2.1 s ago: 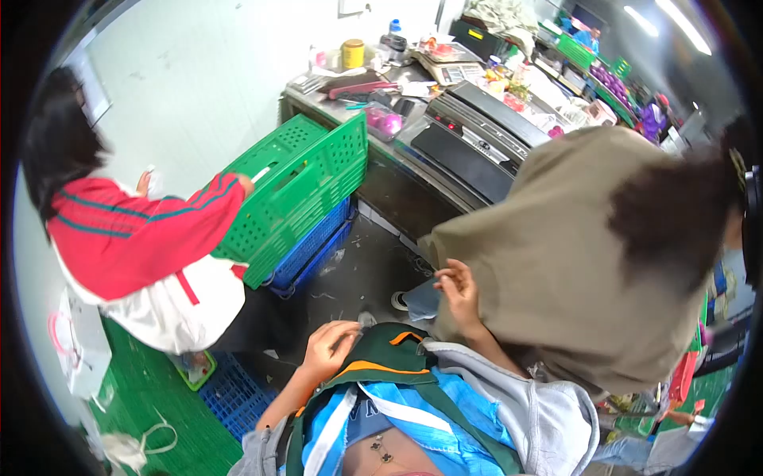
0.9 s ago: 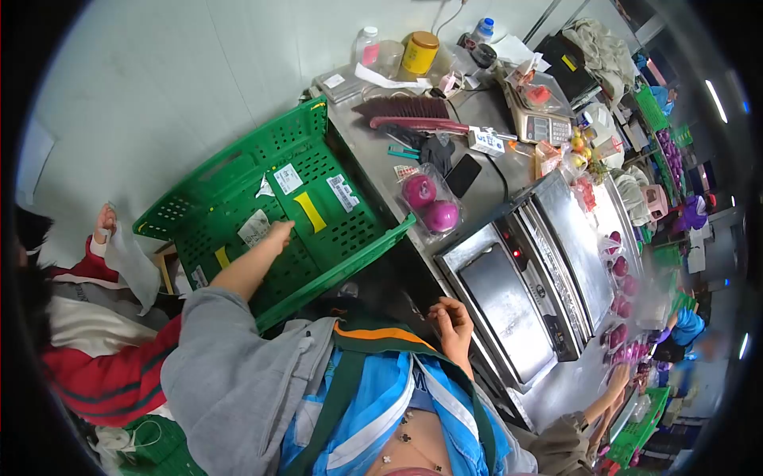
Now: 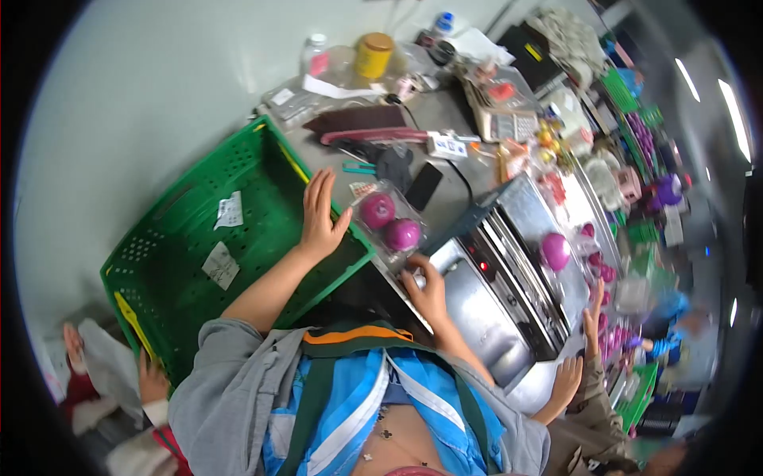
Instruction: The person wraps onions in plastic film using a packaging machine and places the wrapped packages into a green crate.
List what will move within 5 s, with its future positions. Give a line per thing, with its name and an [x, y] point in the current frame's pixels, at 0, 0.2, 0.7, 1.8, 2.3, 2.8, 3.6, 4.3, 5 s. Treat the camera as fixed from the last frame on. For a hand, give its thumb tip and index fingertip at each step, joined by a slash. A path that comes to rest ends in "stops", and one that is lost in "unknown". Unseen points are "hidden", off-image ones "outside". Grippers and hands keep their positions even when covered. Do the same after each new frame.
green folding plastic crate: [232, 250] [295, 215] stops
clear tray of two small red onions: [390, 223] [390, 222] [385, 215] [273, 189] hidden hidden hidden hidden [278, 195]
clear tray with one bright purple onion: [558, 257] [558, 257] [558, 257] [558, 257] [558, 257] [558, 257] [557, 263] [491, 328] [461, 313]
clear plastic wrapping film: hidden hidden hidden hidden [532, 283] [550, 291] [555, 265] [526, 292] [526, 292]
left hand: [349, 208]/[332, 174] [378, 197]/[371, 168] [347, 222]/[351, 213] [245, 176]/[236, 180] [516, 230]/[525, 240] [556, 241]/[550, 244] [565, 230]/[560, 235] [483, 271]/[473, 285] [440, 279]/[437, 294]
right hand: [404, 275]/[410, 259] [412, 214]/[424, 199] [408, 202]/[411, 201] [483, 336]/[484, 329] [568, 334]/[567, 324] [585, 340]/[582, 345] [593, 274]/[574, 268] [526, 375]/[519, 379] [511, 349]/[501, 348]

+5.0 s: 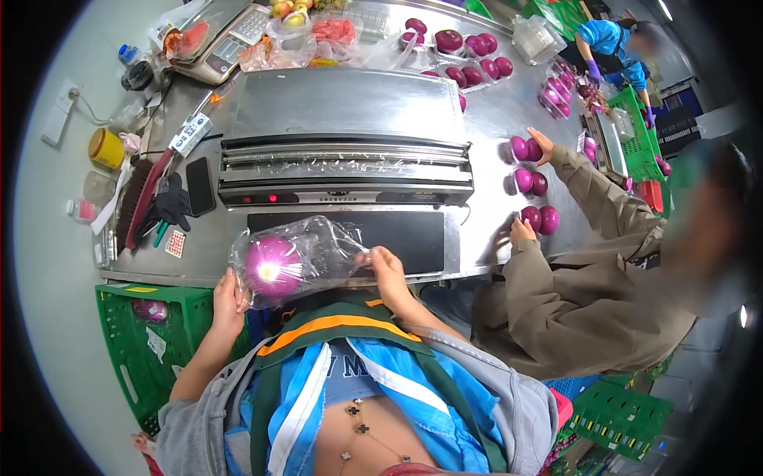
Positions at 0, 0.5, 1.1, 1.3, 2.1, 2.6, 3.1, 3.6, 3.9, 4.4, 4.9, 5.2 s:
clear tray with one bright purple onion: [292, 262] [339, 299] [329, 331] [254, 326] [165, 339] [153, 342] stops
clear tray of two red onions: hidden hidden hidden hidden hidden [358, 104] [358, 104] [358, 104] [359, 105] [361, 184] [353, 247] [346, 295]
clear plastic wrapping film: [343, 164] [343, 164] [343, 164] [343, 164] [343, 164] [343, 164] [353, 157] [369, 62] [358, 130] [358, 154] [346, 164] [346, 164]
left hand: [229, 268]/[238, 284] [294, 300]/[297, 301] [311, 312]/[339, 313] [191, 344]/[218, 327] [147, 354]/[149, 357] [212, 217]/[213, 210] [261, 153]/[283, 146] outside [319, 72]/[327, 76] [288, 139]/[314, 169] [276, 236]/[281, 256] [263, 288]/[260, 309]
right hand: [372, 250]/[361, 258] [401, 288]/[401, 296] [343, 326]/[323, 297] [251, 345]/[233, 303] [219, 326]/[216, 308] [393, 224]/[389, 215] [443, 162]/[425, 146] [492, 39]/[480, 37] [398, 69]/[385, 74] [412, 133]/[388, 165] [420, 246]/[411, 259] [422, 285]/[426, 301]

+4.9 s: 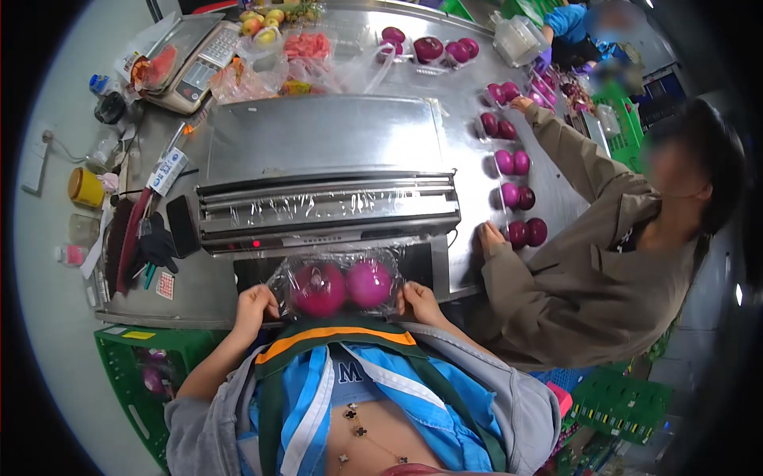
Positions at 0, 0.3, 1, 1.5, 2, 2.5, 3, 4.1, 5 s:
clear tray of two red onions: [342, 287] [339, 330] [343, 372] [179, 431] [179, 413] hidden hidden hidden [174, 414]
clear tray of two red onions: hidden hidden hidden [309, 139] [309, 139] [309, 139] [309, 139] [327, 261] [312, 333]
clear plastic wrapping film: [328, 208] [328, 208] hidden hidden hidden [315, 203] [325, 226] [321, 223] [313, 200]
left hand: [265, 286]/[272, 305] [257, 331]/[257, 351] [306, 348]/[329, 349] [161, 449]/[159, 423] [161, 423]/[166, 422] [204, 237]/[214, 231] [228, 230]/[233, 223] [245, 221]/[284, 250] [264, 330]/[270, 339]
right hand: [408, 282]/[400, 294] [413, 318]/[418, 333] [362, 376]/[339, 344] [207, 451]/[176, 419] [234, 367]/[231, 357] [414, 217]/[402, 208] [414, 216]/[413, 214] [372, 206]/[357, 238] [380, 307]/[380, 312]

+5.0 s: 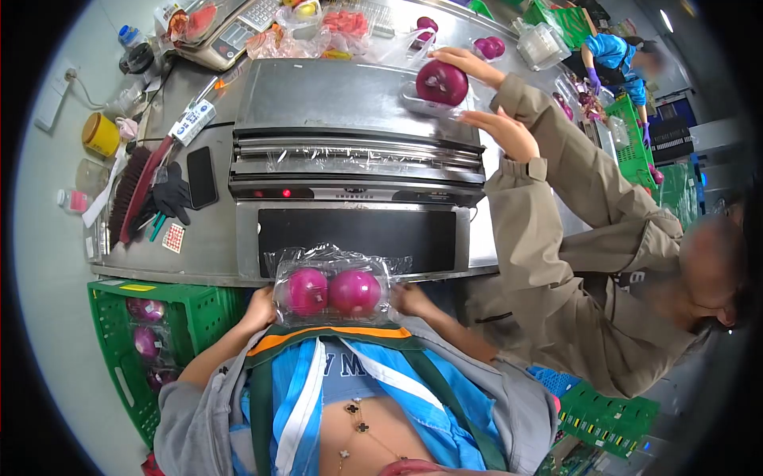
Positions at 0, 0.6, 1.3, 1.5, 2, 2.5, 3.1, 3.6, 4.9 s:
clear tray of two red onions: [333, 292] [350, 325] [163, 407] [175, 413] [181, 403] hidden hidden hidden hidden
clear tray with one large dark red onion: [440, 87] [440, 87] [440, 87] [440, 87] [440, 87] [440, 87] [440, 87] [440, 87] [378, 215]
clear plastic wrapping film: [352, 157] [352, 157] [352, 157] [352, 157] [352, 157] [352, 157] [372, 165] [379, 88] [370, 188]
left hand: [280, 286]/[284, 297] [324, 320]/[335, 305] [148, 425]/[151, 403] [161, 431]/[169, 419] [165, 415]/[170, 419] [221, 220]/[223, 211] [286, 155]/[306, 150] [340, 33]/[344, 36] [320, 191]/[331, 217]
right hand: [414, 261]/[410, 268] [376, 254]/[364, 246] [185, 390]/[167, 372] [183, 377]/[175, 367] [190, 367]/[184, 359] [310, 235]/[304, 226] [443, 164]/[441, 154] [435, 49]/[427, 51] [432, 182]/[403, 203]

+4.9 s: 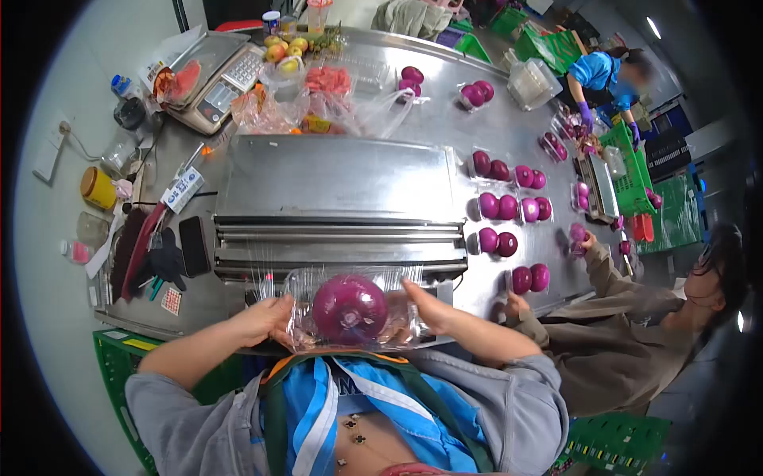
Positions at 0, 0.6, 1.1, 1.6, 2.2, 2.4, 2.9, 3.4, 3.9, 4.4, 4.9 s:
clear tray with one large dark red onion: [351, 309] [346, 334] [339, 376] [299, 415] [169, 460] [156, 463] [184, 472] [187, 469] hidden hidden hidden
clear plastic wrapping film: [346, 276] [336, 249] [336, 249] hidden hidden hidden hidden hidden hidden [338, 245] [339, 271]
left hand: [292, 293]/[306, 311] [261, 317]/[269, 340] [317, 366]/[322, 360] [291, 419]/[302, 399] [155, 472]/[154, 453] [142, 472]/[145, 463] outside [177, 467]/[174, 473] [136, 389]/[135, 384] [229, 250]/[243, 246] [249, 280]/[249, 275]
right hand: [403, 275]/[377, 292] [420, 325]/[414, 336] [349, 220]/[342, 158] [314, 446]/[295, 397] [184, 437]/[166, 423] [180, 431]/[169, 422] [177, 426]/[170, 421] [176, 424]/[171, 421] [202, 415]/[198, 409] [446, 252]/[432, 242] [431, 276]/[431, 273]

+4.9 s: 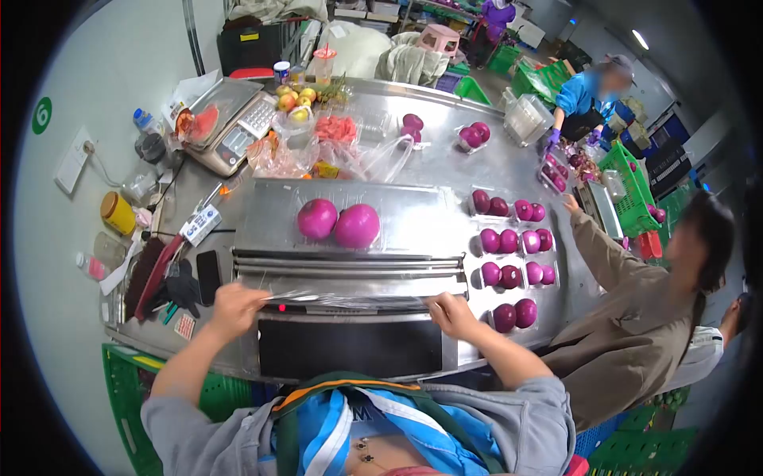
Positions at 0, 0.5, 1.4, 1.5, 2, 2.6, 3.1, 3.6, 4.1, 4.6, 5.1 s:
clear tray of two red onions: [339, 223] [338, 222] [346, 350] [346, 349] [350, 391] [331, 422] [173, 426] [205, 387] [187, 392] [187, 392] hidden
clear plastic wrapping film: [346, 299] [340, 213] [342, 280] [342, 280] [342, 280] [342, 280] [342, 280] [342, 280] [342, 280] [342, 280] [346, 276]
left hand: [264, 301]/[264, 297] [305, 186]/[311, 188] [291, 358]/[297, 364] [278, 345]/[287, 360] [324, 392]/[327, 387] [336, 437]/[334, 411] [150, 437]/[156, 416] [188, 398]/[195, 389] [212, 386]/[201, 369] [249, 349]/[236, 340] [244, 271]/[262, 266]
right hand: [431, 302]/[431, 300] [370, 191]/[368, 181] [391, 357]/[388, 348] [400, 358]/[395, 364] [387, 379]/[385, 381] [356, 432]/[331, 398] [209, 451]/[183, 413] [261, 389]/[259, 378] [466, 338]/[486, 330] [447, 348]/[458, 344] [440, 281]/[426, 274]

